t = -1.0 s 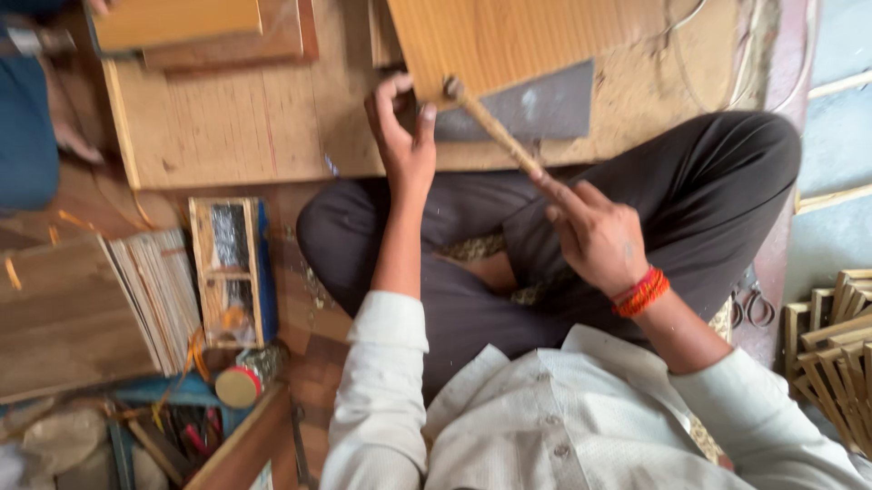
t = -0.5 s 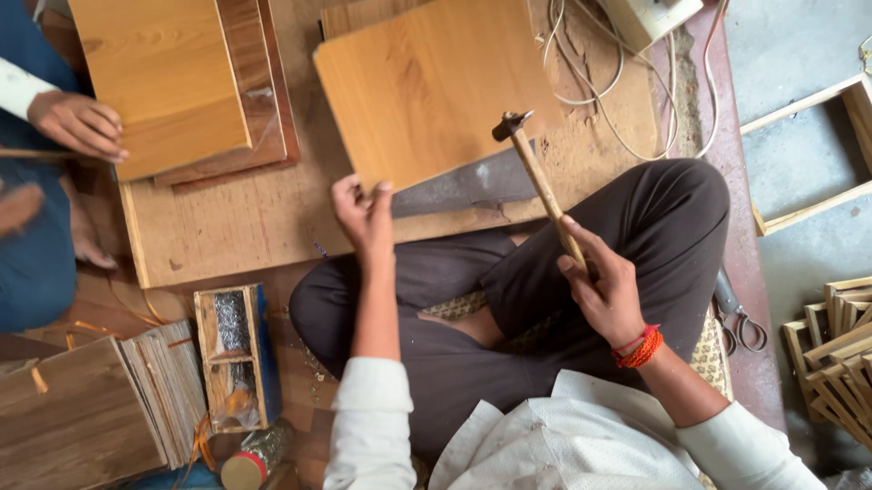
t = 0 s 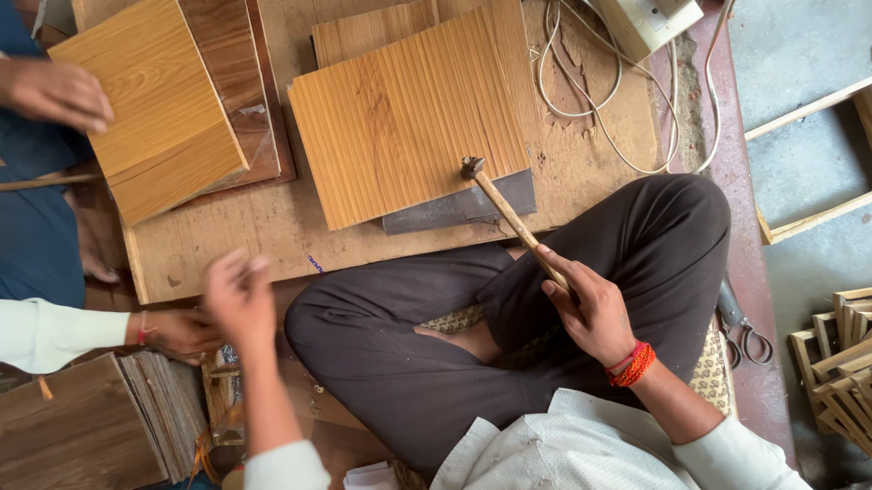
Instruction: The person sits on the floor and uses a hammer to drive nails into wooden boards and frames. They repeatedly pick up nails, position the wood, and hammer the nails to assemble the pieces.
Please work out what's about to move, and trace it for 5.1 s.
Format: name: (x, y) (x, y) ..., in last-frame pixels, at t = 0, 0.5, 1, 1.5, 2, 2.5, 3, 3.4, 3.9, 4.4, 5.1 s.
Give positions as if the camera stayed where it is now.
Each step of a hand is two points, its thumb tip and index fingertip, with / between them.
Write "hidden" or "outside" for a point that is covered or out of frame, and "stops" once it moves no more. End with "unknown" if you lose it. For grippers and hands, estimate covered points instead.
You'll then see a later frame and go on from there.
wooden-handled hammer: (515, 222) (508, 224) (506, 219) (507, 223) (492, 224) (520, 218) (500, 245) (558, 340) (574, 363) stops
light orange wood-grain board: (409, 117) (409, 117) (409, 117) (409, 117) (411, 148) (408, 159) (408, 147) (412, 137) (398, 115) (416, 88) (411, 117)
left hand: (260, 264)/(239, 255) (241, 360)/(233, 353) (216, 347)/(216, 343) (413, 194)/(409, 196) (435, 194)/(424, 195) (415, 197)/(406, 160) (416, 199)/(400, 157) (351, 218)/(341, 221) (254, 225)/(224, 205) (318, 216)/(305, 200) (241, 343)/(239, 334)
right hand: (544, 287)/(542, 245) (538, 286)/(534, 245) (541, 290)/(536, 250) (542, 290)/(532, 251) (548, 297)/(534, 259) (549, 289)/(536, 260) (548, 315)/(526, 275) (592, 392)/(580, 351) (560, 207)/(592, 144) (520, 179)/(527, 134) (485, 196)/(487, 184)

